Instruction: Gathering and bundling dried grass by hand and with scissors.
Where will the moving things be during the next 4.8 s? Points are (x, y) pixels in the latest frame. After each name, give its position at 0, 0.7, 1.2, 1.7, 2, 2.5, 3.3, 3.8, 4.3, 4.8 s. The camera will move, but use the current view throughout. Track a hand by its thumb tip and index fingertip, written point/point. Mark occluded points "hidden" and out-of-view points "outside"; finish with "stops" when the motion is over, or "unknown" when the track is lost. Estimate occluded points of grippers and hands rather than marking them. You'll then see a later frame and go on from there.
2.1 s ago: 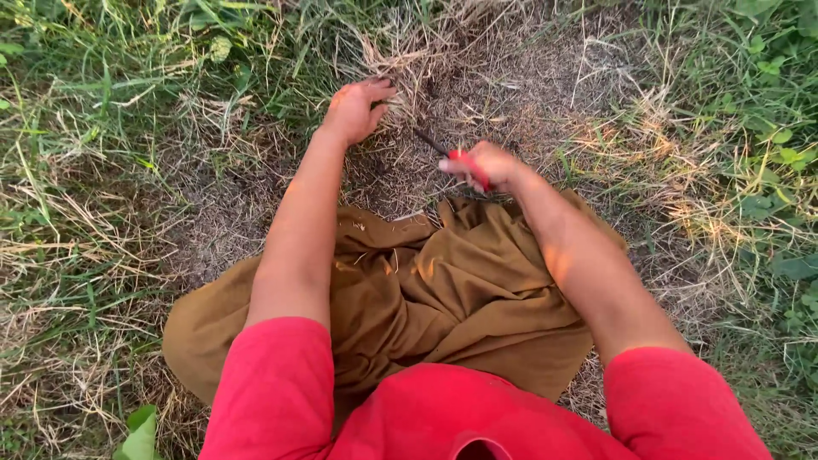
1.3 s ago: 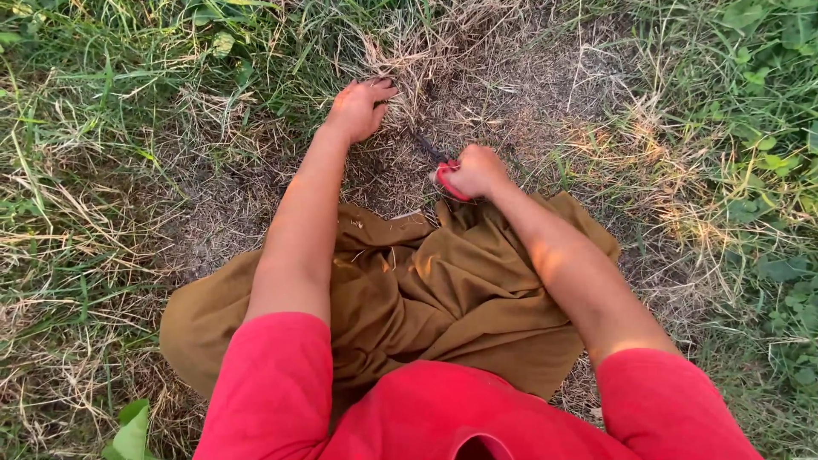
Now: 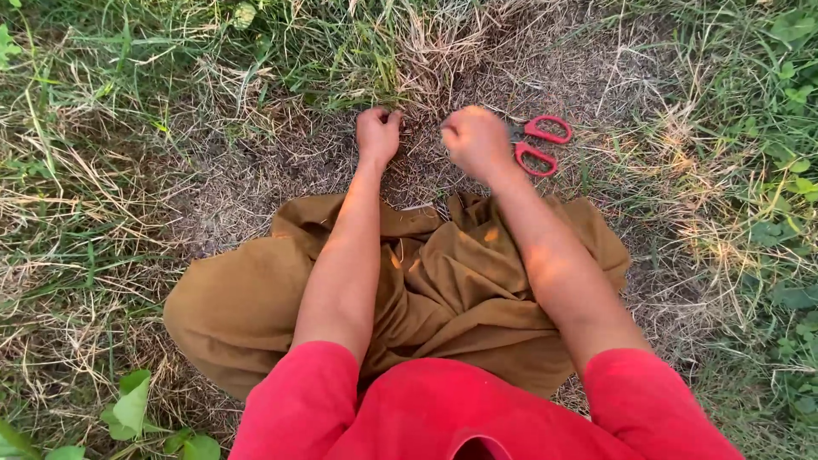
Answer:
bunch of green and dry grass: hidden (388, 93) (412, 104) (414, 103) (431, 113) (415, 121) (429, 138) (483, 118) (656, 123) (700, 181)
left hand: (401, 110)/(393, 118) (395, 108)/(387, 116) (387, 111)/(389, 120) (397, 115)/(391, 124) (415, 120)/(426, 130) (411, 116)/(420, 119) (430, 166)/(426, 173) (479, 145)/(467, 122) (640, 123)/(645, 110) (676, 140)/(656, 130)
right hand: (451, 130)/(448, 125) (405, 124)/(411, 115) (425, 113)/(430, 108) (429, 111)/(432, 107) (467, 80)/(453, 99) (412, 127)/(416, 138) (425, 128)/(422, 136) (496, 98)/(492, 119) (639, 121)/(641, 114) (752, 209)/outside

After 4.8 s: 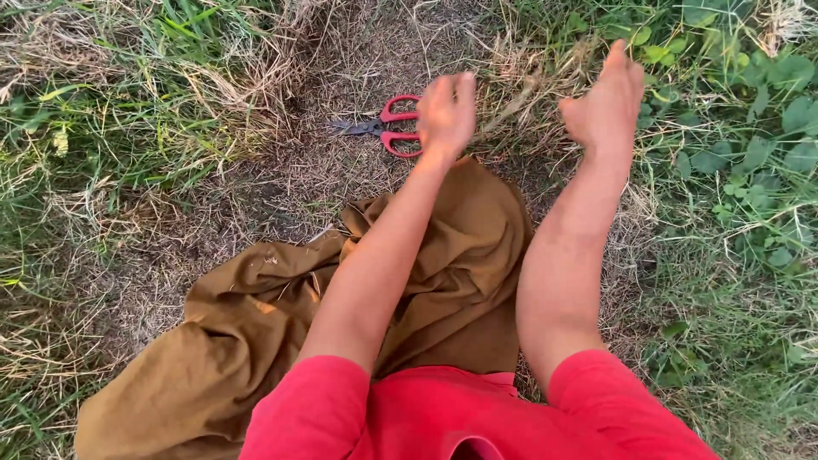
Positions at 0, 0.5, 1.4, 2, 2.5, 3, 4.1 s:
left hand: (475, 74)/(464, 69) (432, 79)/(458, 87) (585, 105)/(557, 87) (396, 150)/(387, 142) (377, 156)/(363, 127) (295, 177)/(278, 153) (247, 164)/(263, 180)
right hand: (575, 103)/(629, 42) (456, 163)/(436, 80) (548, 147)/(556, 96) (455, 147)/(458, 141) (461, 98)/(477, 48) (345, 125)/(349, 112) (263, 145)/(282, 169)

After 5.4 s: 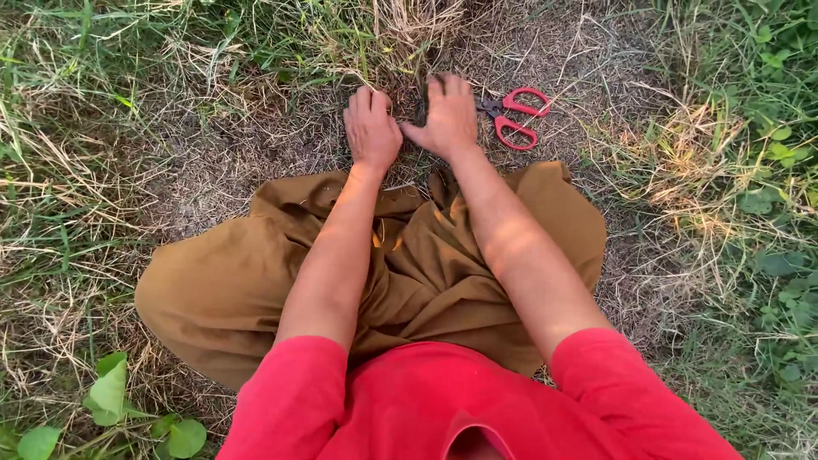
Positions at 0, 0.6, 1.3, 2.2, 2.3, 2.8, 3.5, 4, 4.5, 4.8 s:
clump of dried grass clippings: hidden hidden (413, 109) (408, 102) (400, 118) (406, 112) (434, 115) (409, 117) (440, 110) (481, 89)
left hand: (387, 116)/(383, 98) (377, 116)/(366, 92) (378, 115)/(374, 97) (383, 100)/(383, 96) (369, 108)/(366, 105) (391, 94)/(382, 92) (431, 98)/(415, 110) (392, 92)/(389, 99) (429, 94)/(416, 88) (478, 93)/(468, 83)
right hand: (404, 126)/(434, 76) (399, 134)/(400, 114) (436, 110)/(437, 95) (412, 116)/(413, 89) (399, 145)/(404, 90) (409, 127)/(402, 110) (430, 121)/(437, 114) (409, 155)/(406, 93) (431, 113)/(436, 101) (478, 97)/(481, 99)

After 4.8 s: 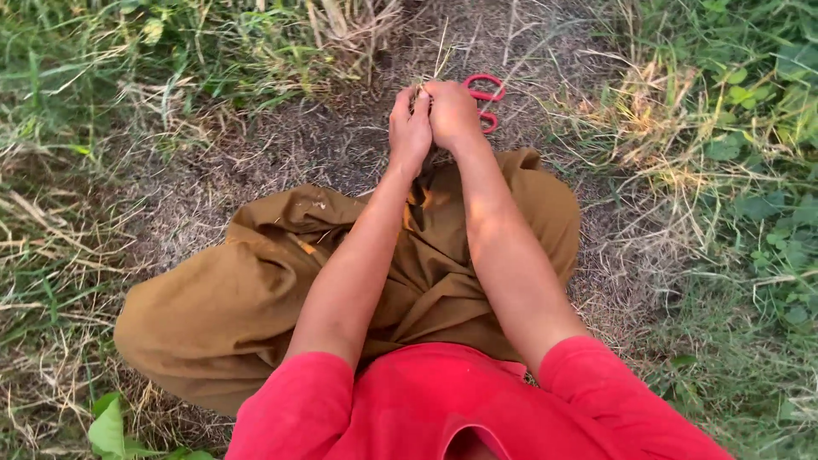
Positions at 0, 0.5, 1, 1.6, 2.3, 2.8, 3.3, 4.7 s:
clump of dried grass clippings: (427, 89) (578, 76) (768, 116) (744, 126) hidden hidden hidden hidden
left hand: (423, 94)/(414, 86) (584, 79)/(572, 68) (787, 127)/(771, 71) (740, 92)/(734, 75) (476, 150)/(469, 129) (441, 126)/(444, 122) (428, 139)/(424, 137) (418, 153)/(418, 157)
right hand: (424, 97)/(428, 99) (580, 87)/(579, 86) (777, 127)/(784, 102) (802, 108)/outside (481, 116)/(489, 120) (468, 156)/(478, 148) (458, 129)/(444, 114) (421, 121)/(423, 129)

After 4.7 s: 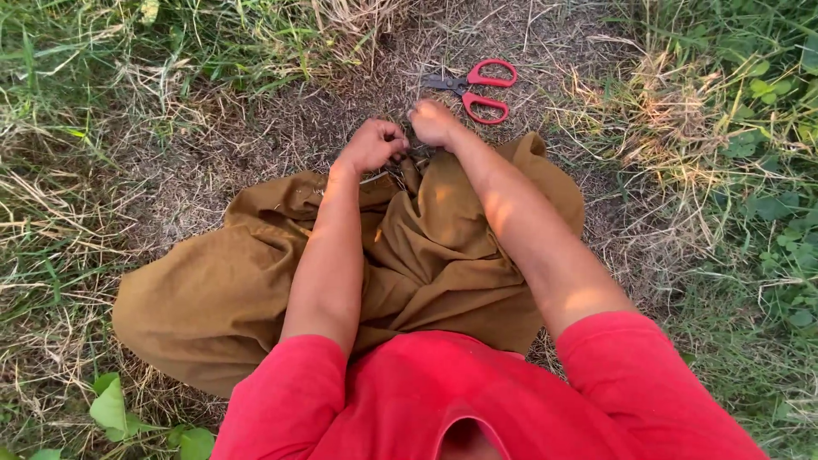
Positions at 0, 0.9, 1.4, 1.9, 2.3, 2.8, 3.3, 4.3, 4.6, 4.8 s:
handful of dry grass stalks: hidden hidden hidden hidden hidden hidden (359, 76) (450, 28) (575, 23) (709, 81)
left hand: (405, 144)/(405, 148) (415, 151)/(409, 152) (405, 139)/(400, 148) (409, 140)/(410, 136) (392, 137)/(397, 141) (381, 111)/(379, 116) (346, 98)/(347, 108) (447, 11)/outside (547, 42)/(533, 30) (675, 95)/(669, 41)
right hand: (410, 110)/(413, 118) (432, 123)/(435, 119) (414, 144)/(426, 144) (412, 130)/(421, 136) (402, 125)/(404, 134) (390, 144)/(401, 145) (355, 73)/(368, 79) (461, 54)/(450, 64) (587, 61)/(569, 84) (754, 107)/(714, 126)

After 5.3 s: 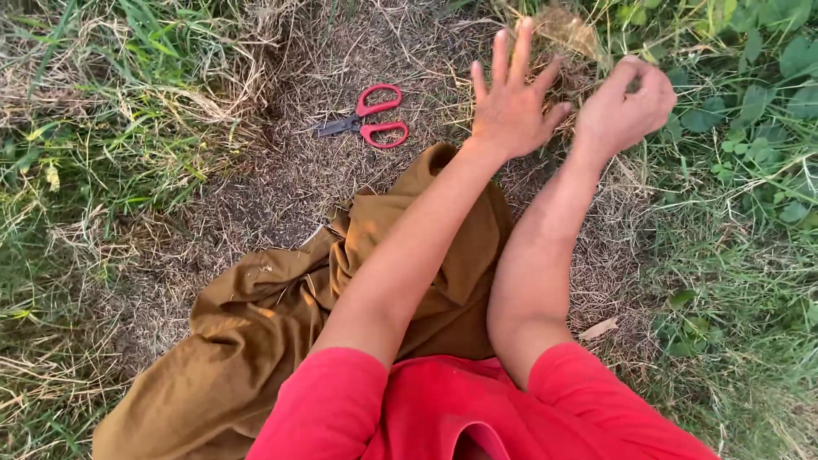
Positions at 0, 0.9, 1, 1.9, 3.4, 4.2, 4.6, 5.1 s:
red-handled scissors: (362, 121) (362, 121) (362, 121) (362, 121) (362, 121) (364, 122) (358, 119) (335, 149)
left hand: (565, 107)/(554, 47) (554, 155)/(598, 51) (549, 151)/(593, 51) (574, 86)/(585, 21) (406, 70)/(403, 45) (288, 147)/(288, 125) (236, 165)/(217, 125) (217, 141)/(216, 115)
right hand: (630, 64)/(627, 66) (570, 88)/(650, 54) (565, 96)/(644, 59) (590, 103)/(670, 64) (443, 68)/(450, 20) (370, 139)/(363, 118) (341, 136)/(347, 115) (307, 171)/(312, 140)

